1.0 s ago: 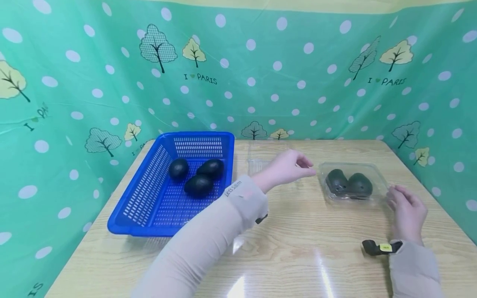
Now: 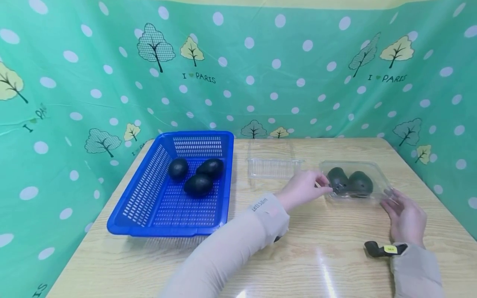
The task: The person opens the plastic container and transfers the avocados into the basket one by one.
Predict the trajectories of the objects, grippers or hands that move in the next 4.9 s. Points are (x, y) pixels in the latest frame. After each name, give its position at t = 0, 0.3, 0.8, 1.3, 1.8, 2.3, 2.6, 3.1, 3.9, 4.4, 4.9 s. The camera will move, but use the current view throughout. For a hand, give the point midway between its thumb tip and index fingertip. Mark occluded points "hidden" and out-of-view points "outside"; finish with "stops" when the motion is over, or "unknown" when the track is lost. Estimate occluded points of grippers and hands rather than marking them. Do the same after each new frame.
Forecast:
left hand: (330, 190) (332, 192) (334, 197) (334, 197) (333, 196) (333, 195) (331, 192) (327, 190) (327, 187) (331, 185) (334, 169)
right hand: (396, 190) (395, 191) (394, 194) (393, 194) (383, 196) (371, 199) (364, 198) stops

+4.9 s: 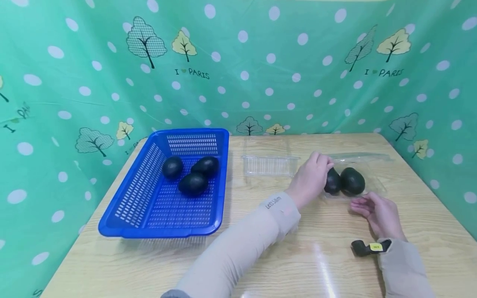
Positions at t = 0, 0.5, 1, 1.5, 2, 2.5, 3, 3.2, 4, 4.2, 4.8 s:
clear plastic clamshell container: (350, 175) (351, 173) (351, 174) (349, 173) (345, 174) (343, 175) stops
left hand: (331, 166) (322, 159) (320, 159) (322, 167) (317, 172) (315, 173) (314, 172) (314, 173) (310, 182) stops
right hand: (362, 196) (361, 197) (362, 201) (358, 204) (357, 206) (356, 207) (353, 214) (353, 215) (351, 210) (350, 206) (355, 182)

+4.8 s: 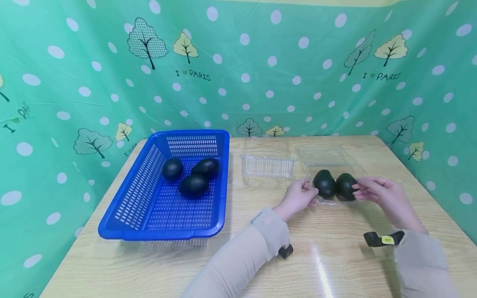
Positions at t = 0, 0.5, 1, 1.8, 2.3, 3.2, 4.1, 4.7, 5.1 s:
dark green avocado: (346, 187) (346, 187) (348, 187) (348, 185) (350, 180) (349, 165) (343, 154) (333, 152) (328, 149)
left hand: (313, 186) (313, 185) (313, 185) (314, 185) (314, 185) (314, 184) (312, 183) (309, 176) (312, 173)
right hand: (356, 183) (352, 169) (346, 173) (344, 182) (346, 176) (350, 159) (344, 149) (334, 146) (328, 143)

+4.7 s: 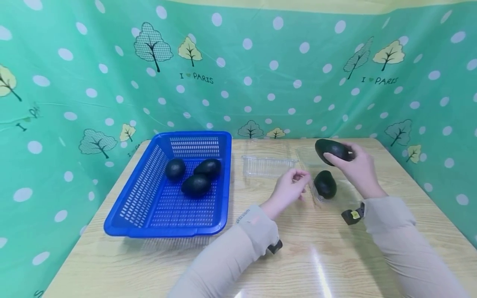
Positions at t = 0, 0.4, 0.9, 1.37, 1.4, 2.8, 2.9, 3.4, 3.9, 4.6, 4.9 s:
dark green avocado: (332, 152) (328, 149) (316, 149) (303, 149) (301, 149) (248, 152) (245, 151) (232, 152) (223, 159) (206, 174) (200, 182)
left hand: (309, 176) (312, 173) (300, 161) (271, 147) (268, 146) (160, 132) (155, 132) (136, 137) (130, 151) (133, 169) (133, 170)
right hand: (334, 147) (327, 144) (316, 144) (302, 145) (301, 145) (245, 149) (242, 148) (229, 150) (219, 158) (201, 176) (193, 183)

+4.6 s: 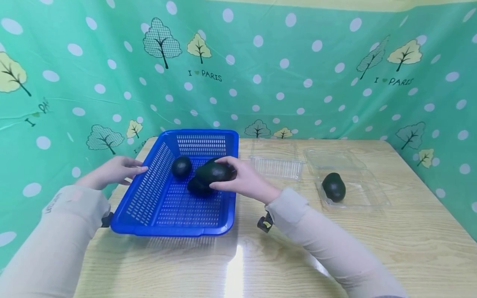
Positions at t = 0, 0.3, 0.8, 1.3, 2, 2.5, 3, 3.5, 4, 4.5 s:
dark green avocado: (214, 174) (207, 181) (196, 195) (197, 203) (202, 209) (199, 209) (201, 207) stops
right hand: (208, 175) (200, 183) (188, 197) (191, 204) (193, 211) (193, 210) (188, 200) (190, 195) (201, 181) (221, 165)

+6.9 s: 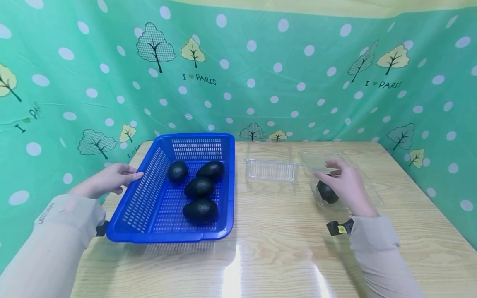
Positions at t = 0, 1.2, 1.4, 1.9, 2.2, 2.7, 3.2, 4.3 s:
dark green avocado: (327, 190) (328, 188) (328, 188) (328, 188) (328, 188) (331, 184) (335, 175) (335, 165)
right hand: (319, 167) (328, 177) (327, 179) (327, 186) (326, 187) (330, 180) (334, 172) (335, 162)

